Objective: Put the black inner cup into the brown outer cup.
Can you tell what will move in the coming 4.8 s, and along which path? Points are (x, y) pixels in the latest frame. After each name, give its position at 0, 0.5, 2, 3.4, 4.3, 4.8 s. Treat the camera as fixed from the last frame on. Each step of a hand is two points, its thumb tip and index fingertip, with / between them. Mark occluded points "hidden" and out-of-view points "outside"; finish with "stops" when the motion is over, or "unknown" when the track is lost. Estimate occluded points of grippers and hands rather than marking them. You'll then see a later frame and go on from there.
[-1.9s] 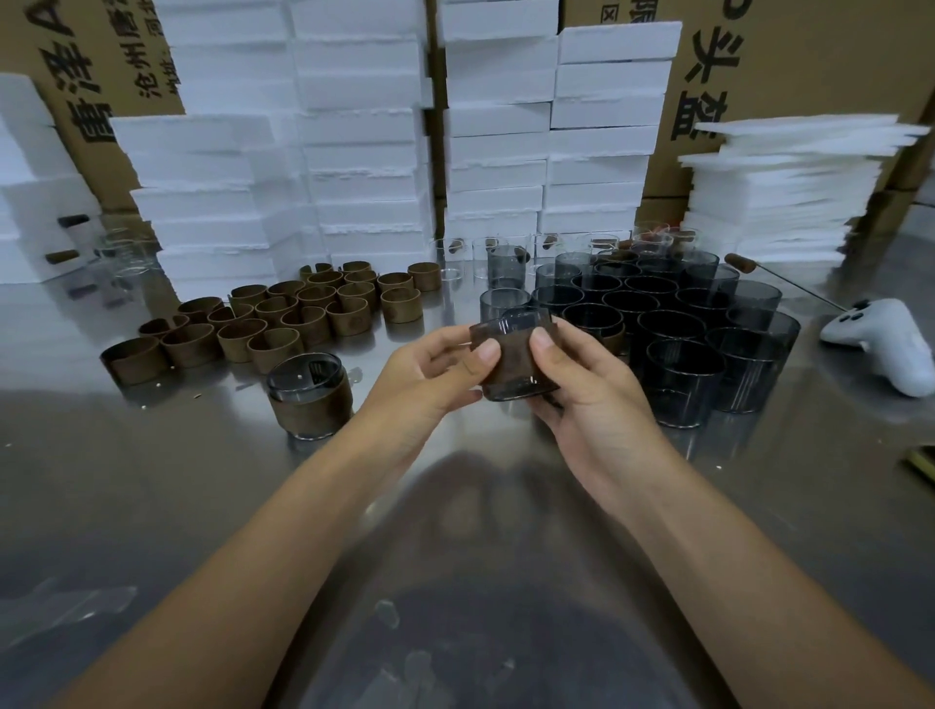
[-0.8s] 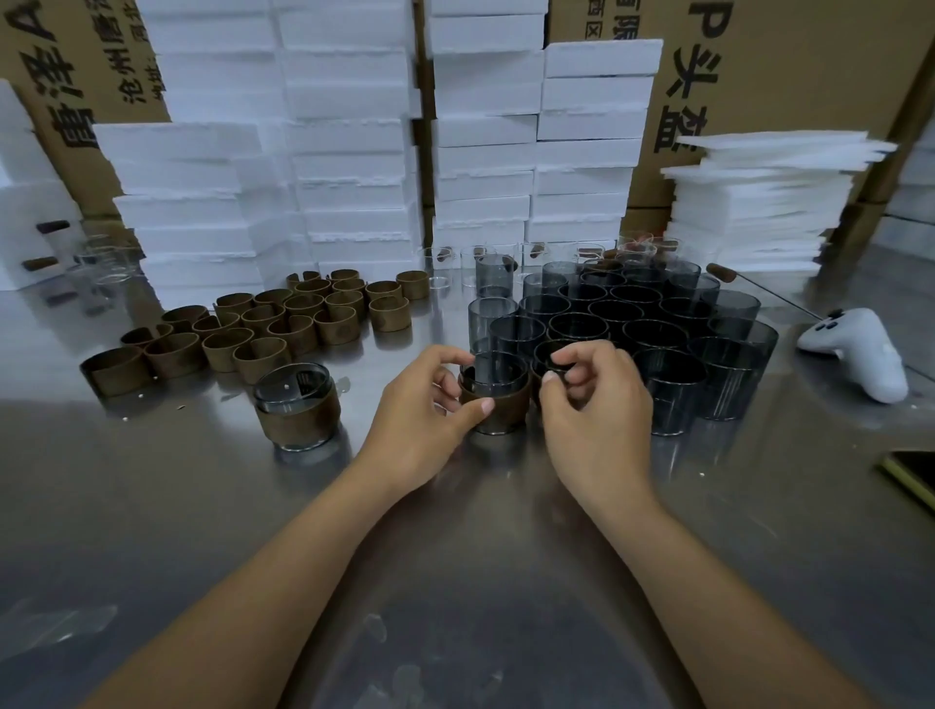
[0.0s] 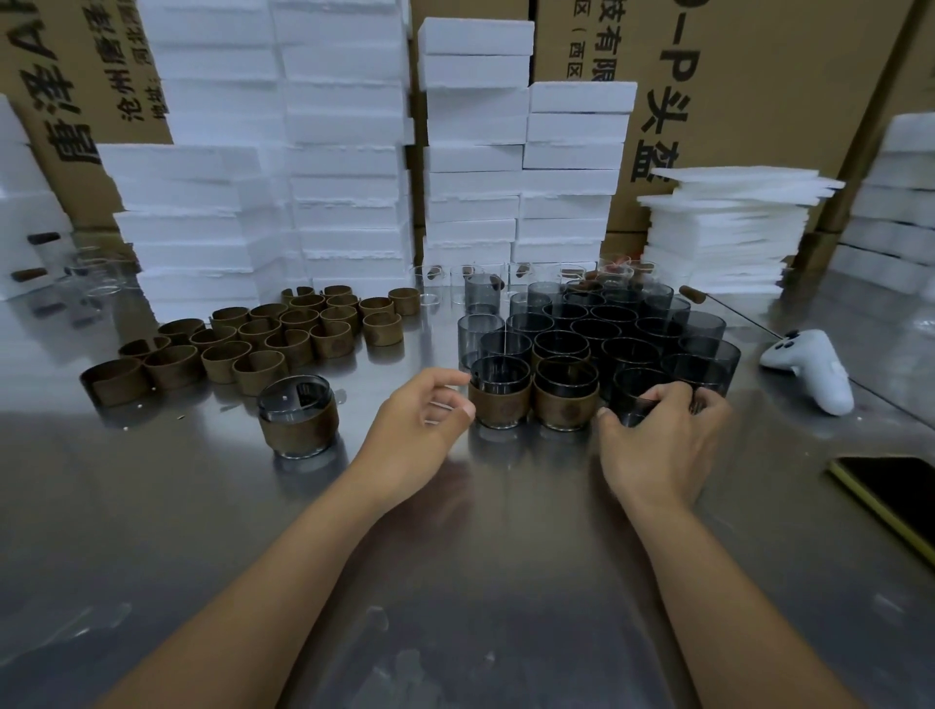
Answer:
black ribbed glass cup: (641, 395) (571, 386) (498, 411) (522, 417) (500, 432) (524, 415)
left hand: (471, 402)/(476, 378) (447, 379)/(454, 363) (461, 392)/(474, 354) (487, 396)/(511, 374) (477, 388)/(496, 356) (493, 396)/(520, 371)
right hand: (605, 408)/(643, 397) (531, 385)/(602, 332) (446, 410)/(491, 378) (469, 405)/(518, 382) (438, 444)/(472, 380) (466, 408)/(509, 382)

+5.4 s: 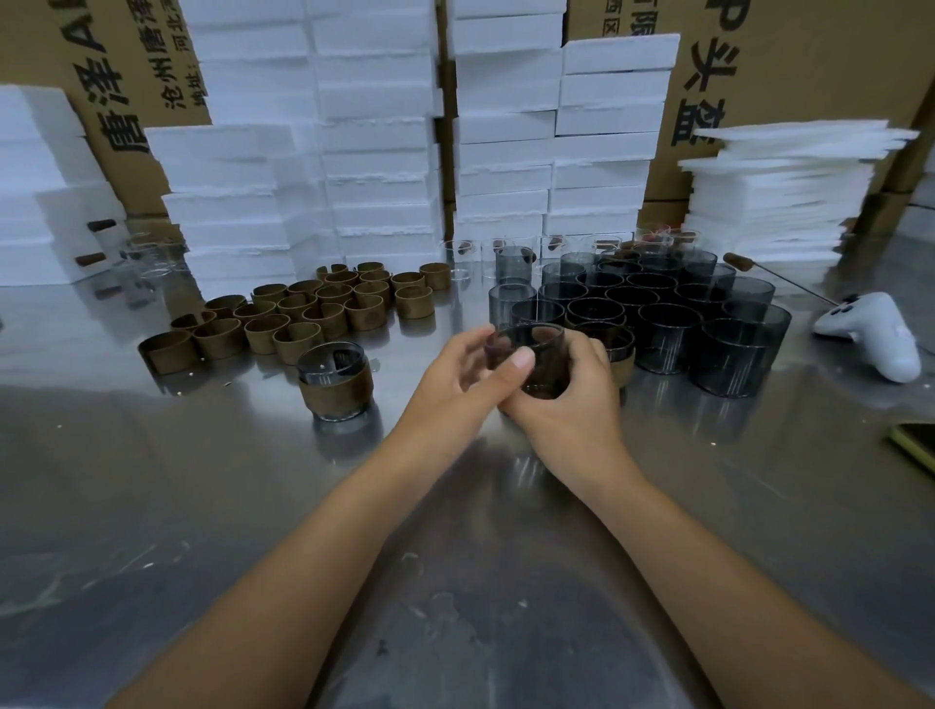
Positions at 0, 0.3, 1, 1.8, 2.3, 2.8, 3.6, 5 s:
black ribbed glass cup: (530, 361) (500, 363) (509, 359) (502, 352) (507, 350) (501, 347) stops
left hand: (529, 358)/(513, 327) (514, 369)/(493, 331) (532, 393)/(509, 334) (524, 390)/(498, 316) (529, 387)/(500, 319) (520, 372)/(498, 315) (527, 384)/(501, 319) (494, 345)/(506, 340)
right hand: (482, 370)/(521, 334) (468, 396)/(518, 320) (538, 344)/(513, 353) (535, 337)/(486, 390) (538, 332)/(503, 341) (538, 324)/(462, 362) (537, 333)/(503, 342) (504, 346)/(491, 339)

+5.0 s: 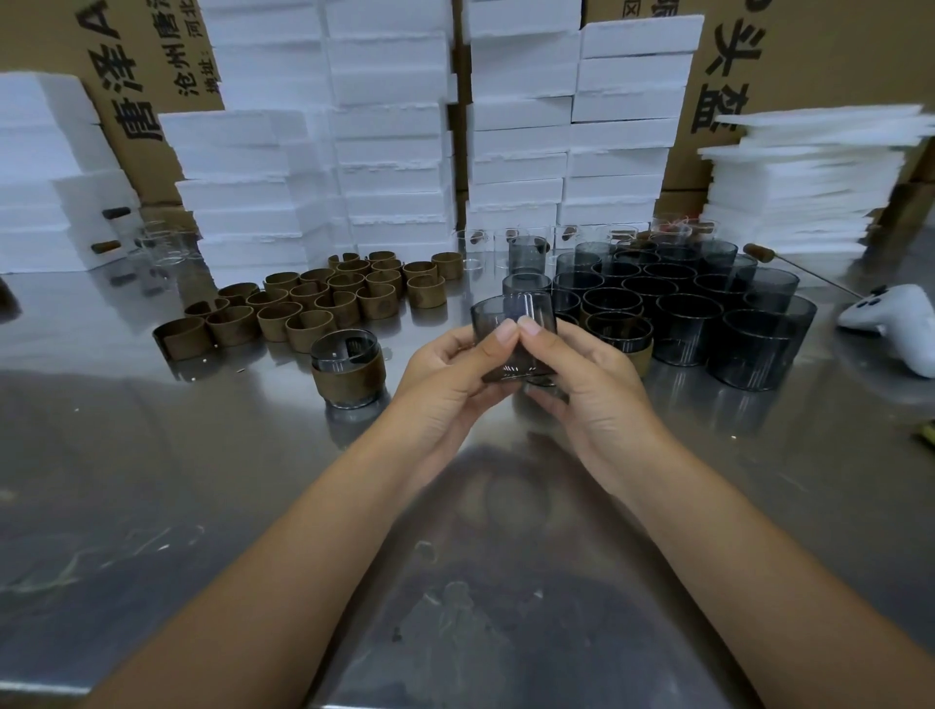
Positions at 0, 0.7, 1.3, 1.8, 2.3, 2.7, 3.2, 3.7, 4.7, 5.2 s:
black ribbed glass cup: (514, 338) (514, 331) (522, 339) (519, 323) (526, 338) (520, 327) (523, 328) (516, 327) (512, 321) (524, 315)
left hand: (511, 332)/(522, 328) (494, 316)/(535, 324) (504, 331)/(514, 334) (490, 312)/(531, 313) (515, 339)/(517, 328) (504, 325)/(524, 324) (503, 324)/(522, 333) (499, 327)/(517, 327) (509, 317)/(493, 316) (494, 309)/(483, 300)
right hand: (522, 333)/(507, 326) (542, 302)/(489, 336) (513, 315)/(506, 330) (542, 298)/(499, 316) (519, 324)/(506, 327) (539, 312)/(501, 321) (553, 305)/(504, 328) (544, 312)/(515, 318) (509, 333)/(522, 319) (524, 321)/(534, 317)

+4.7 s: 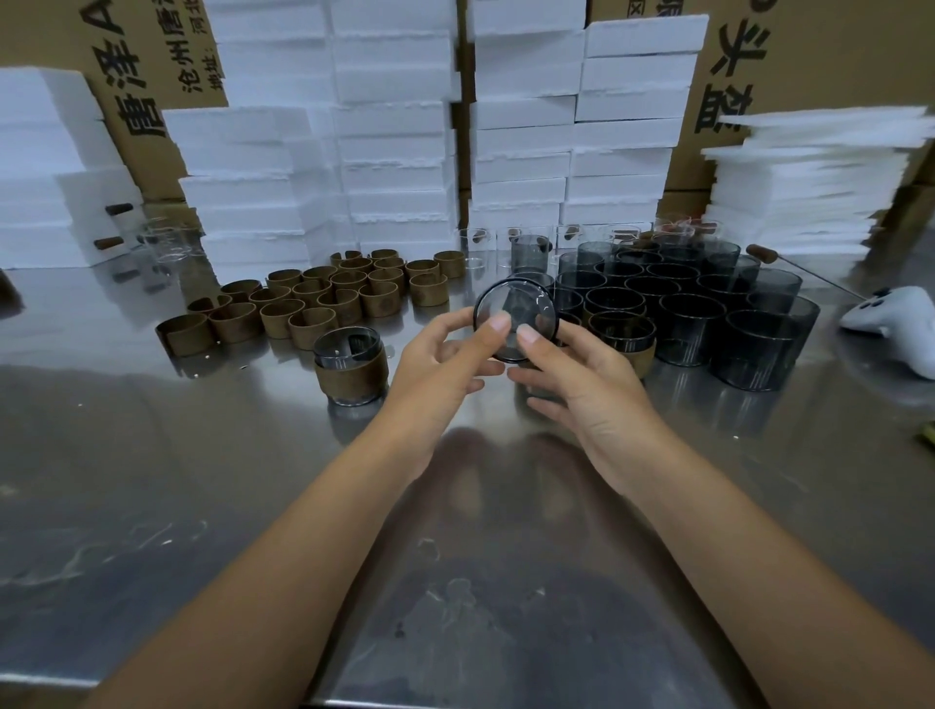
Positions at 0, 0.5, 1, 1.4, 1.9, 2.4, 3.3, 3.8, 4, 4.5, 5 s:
black ribbed glass cup: (516, 320) (528, 314) (545, 311) (545, 310) (549, 306) (542, 307) (522, 322) (551, 317) (540, 332) (552, 352) (545, 344)
black glass cup with brown sleeve: (351, 365) (351, 365) (373, 356) (390, 349) (467, 335) (480, 312) stops
brown outer cup sleeve: (313, 326) (313, 326) (313, 326) (313, 326) (313, 326) (313, 326) (340, 312) (510, 280) (499, 292) (544, 302) (554, 303)
left hand: (513, 315)/(497, 314) (498, 307)/(487, 299) (409, 332)/(381, 290) (393, 351)/(356, 321) (471, 338)/(443, 309) (469, 323)/(439, 295) (369, 312)/(355, 322) (527, 275)/(501, 264) (528, 283)/(515, 250) (553, 297)/(525, 247) (580, 306)/(542, 257)
right hand: (513, 331)/(525, 318) (528, 320)/(537, 316) (546, 318)/(543, 327) (547, 317)/(542, 325) (558, 307)/(535, 323) (549, 308)/(528, 324) (535, 323)/(518, 339) (550, 314)/(545, 326) (531, 324)/(533, 335) (561, 318)/(533, 333) (587, 282)/(517, 294)

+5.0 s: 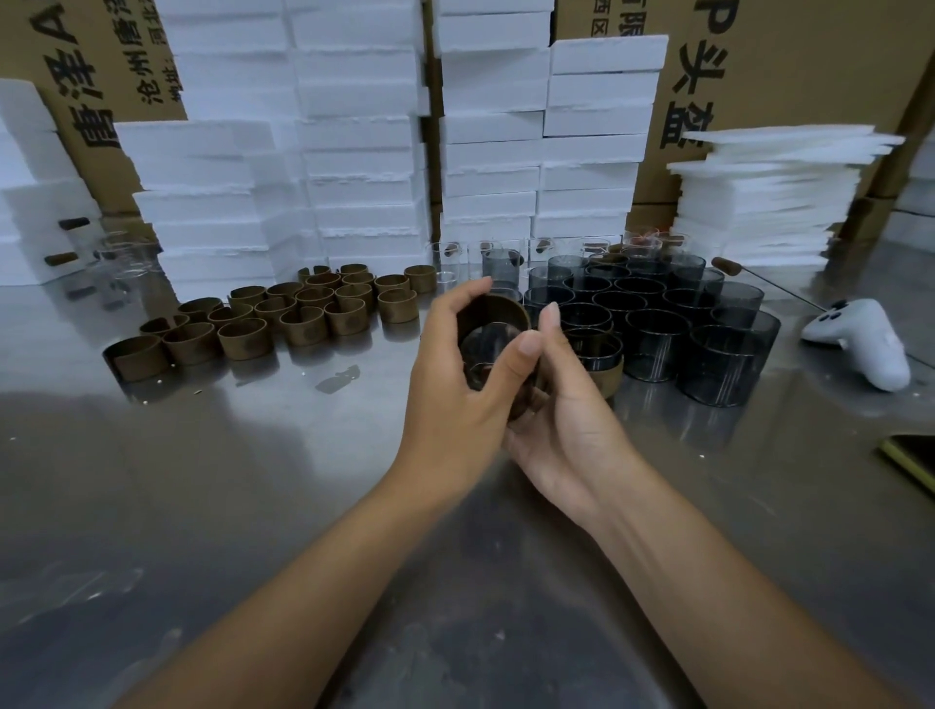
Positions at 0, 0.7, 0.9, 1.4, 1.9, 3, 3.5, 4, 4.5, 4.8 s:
black ribbed glass cup: (504, 368) (505, 373) (505, 368) (520, 358) (505, 360) (498, 353) (497, 352) (507, 341) (495, 377) (497, 394)
brown outer cup sleeve: (497, 336) (499, 333) (500, 330) (517, 324) (511, 327) (502, 355) (495, 360) (507, 314) (499, 366) (500, 400)
left hand: (536, 331)/(499, 278) (474, 319)/(494, 272) (479, 328)/(481, 278) (497, 332)/(518, 317) (486, 332)/(507, 325) (483, 363)/(492, 351) (485, 363)/(484, 350) (480, 364)/(472, 321) (467, 363)/(476, 346) (472, 376)/(473, 348)
right hand: (544, 305)/(476, 316) (494, 340)/(491, 328) (504, 342)/(498, 322) (530, 334)/(511, 314) (533, 326)/(508, 319) (543, 310)/(507, 329) (531, 325)/(496, 341) (543, 313)/(525, 297) (478, 360)/(514, 320) (465, 404)/(497, 339)

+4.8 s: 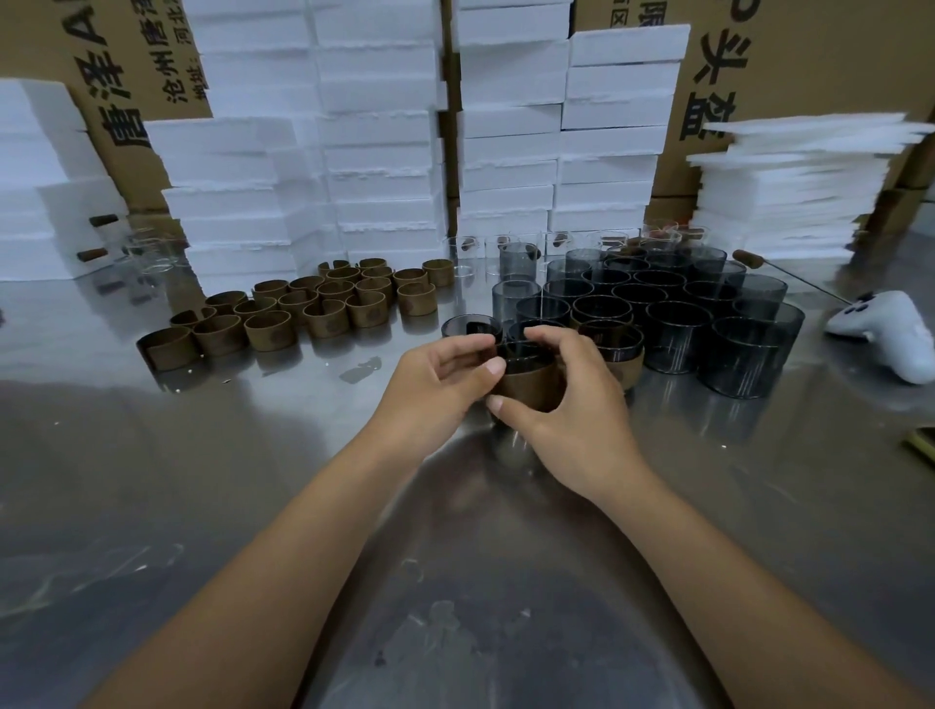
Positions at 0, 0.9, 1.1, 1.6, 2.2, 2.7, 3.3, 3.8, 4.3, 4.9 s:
black ribbed glass cup: (527, 377) (502, 364) (497, 348) (495, 357) stops
brown outer cup sleeve: (527, 386) (504, 381) (498, 364) stops
black ribbed glass cup: (744, 357) (744, 357) (744, 357) (744, 357) (737, 358) (644, 319) (541, 377) (534, 367) (509, 389) (533, 381)
left hand: (495, 365)/(495, 338) (496, 361)/(485, 338) (508, 368)/(490, 330) (482, 361)/(489, 347) (479, 359)/(492, 348) (469, 341)/(479, 332) (487, 322)/(534, 326) (480, 317)/(515, 306) (476, 316)/(522, 310) (495, 322)/(548, 332)
right hand: (488, 393)/(520, 329) (490, 405)/(507, 346) (495, 402)/(508, 344) (674, 349)/(686, 315) (692, 362)/(734, 360) (587, 328)/(666, 266) (499, 367)/(526, 341) (501, 363)/(524, 320) (478, 405)/(510, 350) (494, 375)/(540, 342)

